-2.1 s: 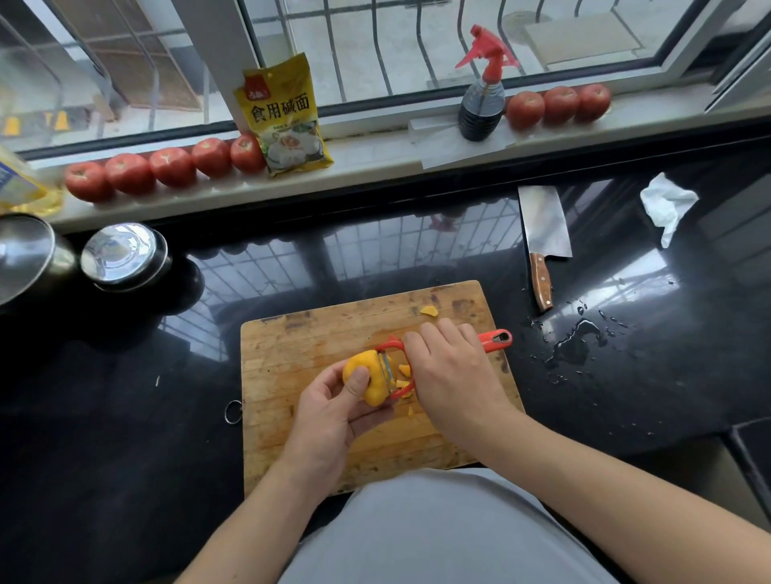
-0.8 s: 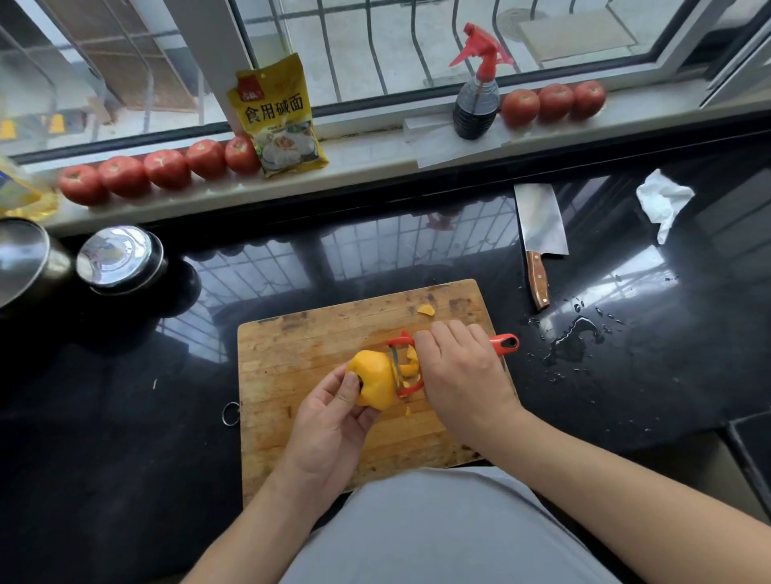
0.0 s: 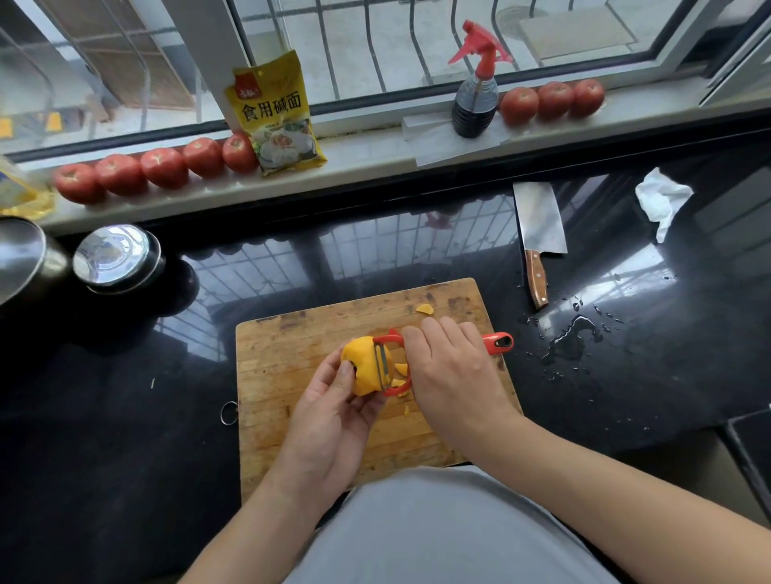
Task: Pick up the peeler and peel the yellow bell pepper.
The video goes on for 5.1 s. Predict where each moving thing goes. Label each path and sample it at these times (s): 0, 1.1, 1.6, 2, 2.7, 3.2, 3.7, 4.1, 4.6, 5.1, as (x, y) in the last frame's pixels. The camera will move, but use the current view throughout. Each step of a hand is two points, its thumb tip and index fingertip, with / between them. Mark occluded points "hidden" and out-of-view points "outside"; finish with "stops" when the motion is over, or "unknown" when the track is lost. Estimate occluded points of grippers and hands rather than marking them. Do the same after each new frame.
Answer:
red peeler: (431, 355) (442, 358) (465, 360) (451, 345) (438, 352) (422, 362) (425, 358) (426, 360) (485, 340) (419, 358)
yellow bell pepper: (365, 365) (366, 363) (358, 364) (359, 365) (354, 372) (357, 371) (365, 376) (365, 381) (356, 386) (369, 391)
left hand: (350, 362)/(364, 344) (357, 364)/(366, 351) (350, 361)/(365, 353) (357, 360)/(369, 353) (339, 342)/(380, 366) (348, 339)/(402, 355) (346, 340)/(379, 362) (351, 349)/(374, 381) (344, 352)/(374, 385) (366, 343)/(392, 389)
right hand: (424, 343)/(415, 348) (436, 348)/(423, 345) (453, 358)/(443, 359) (434, 342)/(425, 333) (431, 360)/(415, 335) (390, 367)/(384, 320) (384, 344)/(399, 356) (385, 345)/(402, 362) (437, 323)/(450, 338) (380, 358)/(403, 368)

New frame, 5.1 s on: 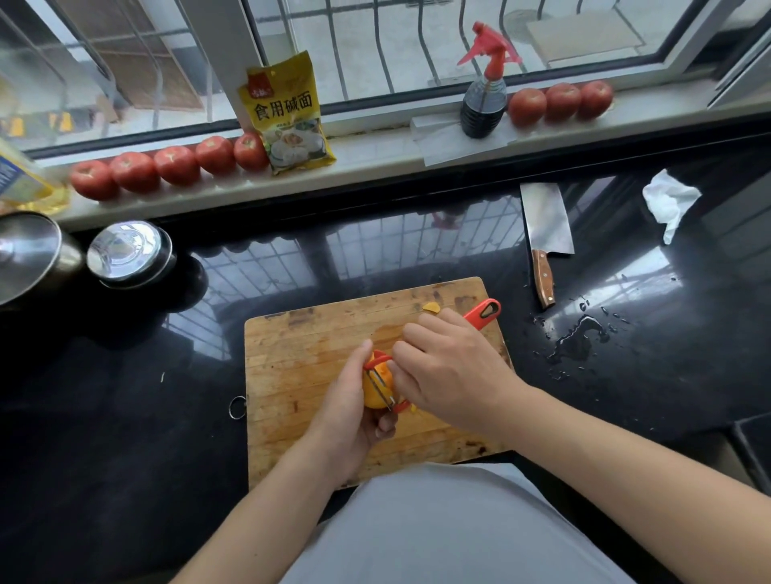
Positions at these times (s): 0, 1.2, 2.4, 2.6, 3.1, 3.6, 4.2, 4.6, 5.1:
red peeler: (428, 353) (425, 362) (424, 366) (421, 367) (429, 362) (504, 337) (458, 352) (438, 356) (504, 338)
yellow bell pepper: (378, 384) (368, 382) (361, 384) (359, 381) (366, 379) (361, 369) (371, 385) stops
left hand: (375, 337)/(401, 383) (361, 346)/(396, 372) (359, 362)/(390, 378) (357, 357)/(378, 375) (363, 356)/(388, 371) (355, 340)/(382, 363) (381, 385)/(387, 368) (386, 396)/(394, 356) (390, 400)/(388, 360)
right hand: (390, 351)/(412, 362) (393, 349)/(412, 367) (383, 348)/(405, 371) (380, 350)/(399, 370) (393, 343)/(413, 363) (459, 316)/(473, 341) (421, 341)/(442, 365) (395, 348)/(419, 365) (455, 324)/(472, 344)

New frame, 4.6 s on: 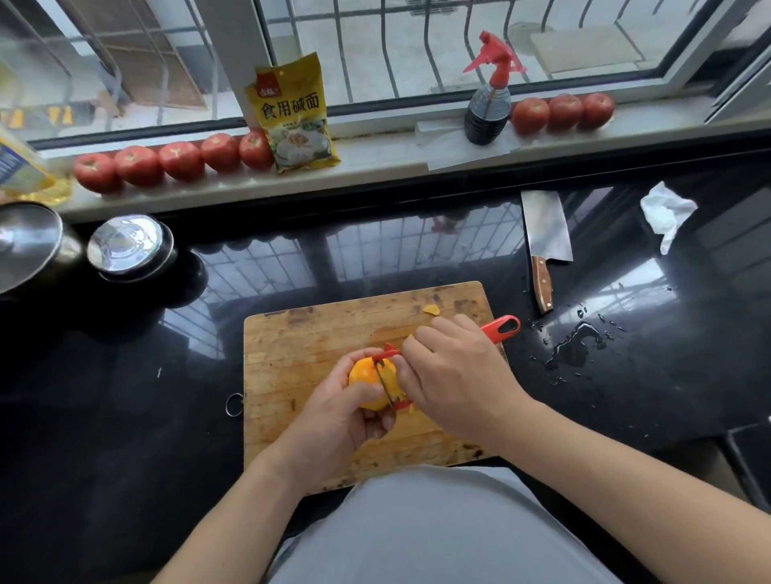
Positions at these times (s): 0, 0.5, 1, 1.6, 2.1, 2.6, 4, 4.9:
red peeler: (440, 356) (504, 341) (439, 354) (435, 362) (493, 332) (442, 354) (419, 385) (418, 334)
yellow bell pepper: (373, 383) (375, 386) (382, 394) (384, 392) (374, 378) (373, 382) (344, 416) (377, 406)
left hand: (387, 395)/(395, 356) (391, 399)/(389, 360) (415, 412)/(389, 370) (416, 415)/(399, 370) (410, 392)/(381, 353) (407, 407)/(387, 352) (332, 375)/(362, 396) (399, 416)/(398, 404)
right hand: (397, 348)/(420, 365) (456, 326)/(472, 346) (403, 339)/(426, 361) (396, 352)/(424, 372) (444, 320)/(468, 344) (410, 339)/(404, 333) (408, 396)/(401, 382) (401, 351)/(396, 347)

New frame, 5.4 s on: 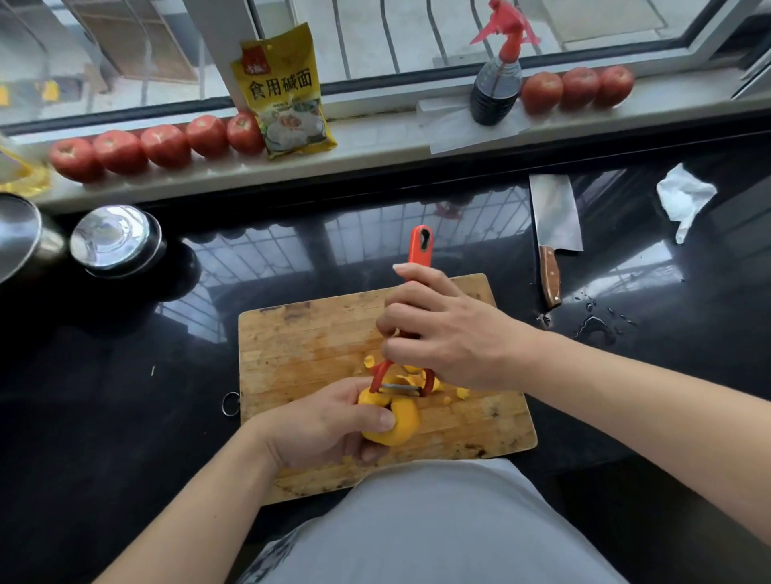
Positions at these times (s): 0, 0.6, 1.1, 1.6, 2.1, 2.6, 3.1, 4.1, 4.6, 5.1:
red peeler: (411, 320) (444, 304) (433, 332) (486, 316) (501, 367) (460, 356) (368, 387) (429, 351) (480, 339) (379, 369)
yellow bell pepper: (390, 417) (393, 403) (397, 389) (401, 381) (346, 399) (291, 443) (256, 457) (266, 436) (266, 447) (245, 444)
left hand: (400, 420)/(403, 418) (405, 411)/(404, 418) (411, 416)/(422, 391) (417, 406)/(418, 373) (362, 402)/(355, 386) (303, 438)/(301, 424) (265, 449)/(268, 439) (273, 426)/(279, 420) (275, 439)/(282, 431) (253, 436)/(259, 431)
right hand: (397, 335)/(394, 345) (444, 312)/(428, 319) (419, 351)/(408, 342) (490, 330)/(472, 322) (495, 357)/(488, 354) (456, 365)/(459, 369) (367, 389)/(340, 364) (427, 359)/(428, 366) (483, 350)/(481, 348) (374, 378)/(368, 363)

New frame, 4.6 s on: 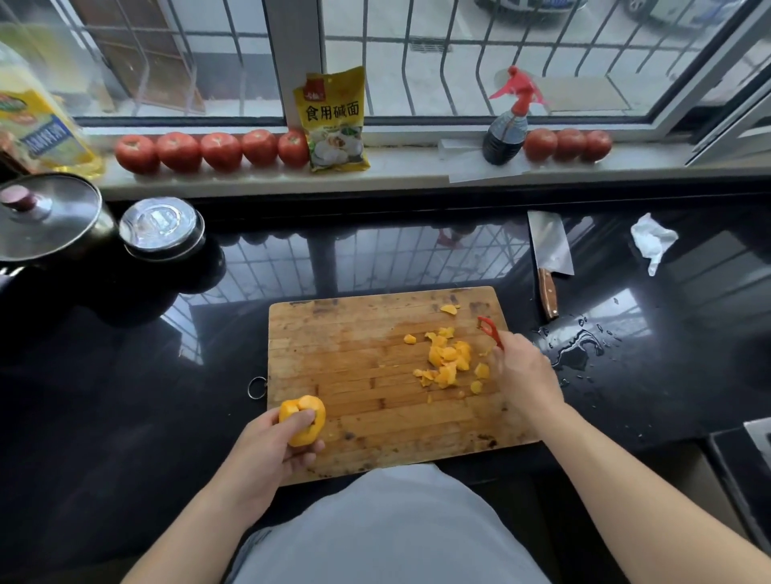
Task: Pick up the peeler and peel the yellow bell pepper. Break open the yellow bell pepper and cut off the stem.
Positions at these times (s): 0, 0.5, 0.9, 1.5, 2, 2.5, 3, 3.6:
red peeler: (495, 336) (408, 355) (226, 404) (221, 401) stops
yellow bell pepper: (302, 419) (282, 415) (152, 470) (303, 398) (387, 390) (364, 379) (333, 397) hidden
yellow bell pepper piece with stem: hidden hidden hidden hidden hidden (398, 378) (404, 384) (420, 372)
left hand: (313, 410)/(316, 407) (292, 406)/(295, 405) (164, 457)/(171, 454) (318, 412)/(327, 386) (395, 408)/(407, 374) (367, 394)/(370, 348) (341, 394)/(349, 375) (391, 400)/(381, 352)
right hand: (499, 344)/(495, 345) (404, 362)/(397, 350) (210, 391)/(232, 391) (323, 397)/(322, 376) (391, 399)/(384, 386) (397, 374)/(382, 361) (411, 366)/(390, 371) (433, 362)/(415, 361)

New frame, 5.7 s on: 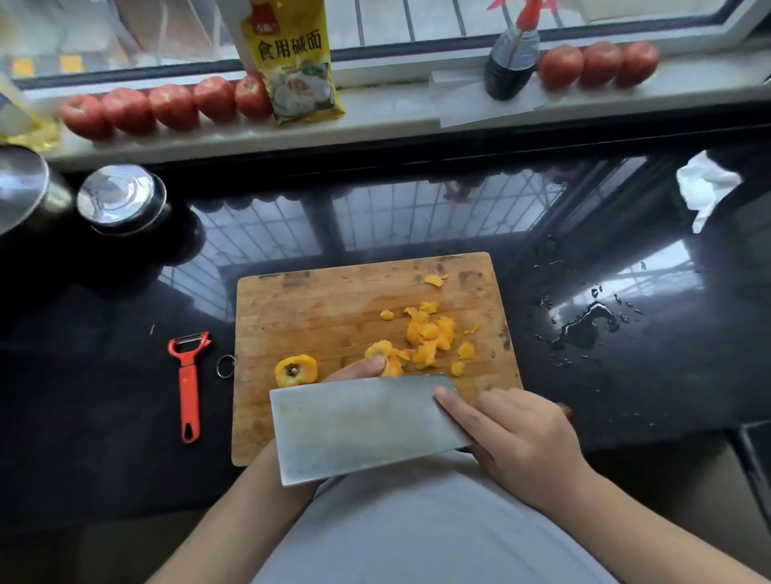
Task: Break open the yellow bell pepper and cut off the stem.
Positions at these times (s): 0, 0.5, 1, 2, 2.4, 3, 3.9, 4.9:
yellow bell pepper piece with stem: hidden hidden (395, 349) (406, 363) (409, 366) (411, 366) (420, 360) (412, 345)
cleaver with wooden handle: (398, 425) (404, 410) (410, 389) (448, 305) (447, 312) (450, 319) (459, 322) (477, 326)
right hand: (466, 408)/(446, 384) (465, 400)/(451, 377) (472, 391)/(456, 370) (480, 331)/(498, 368) (475, 335)/(481, 371) (475, 341)/(472, 373) (471, 335)/(476, 365) (474, 336)/(469, 349)

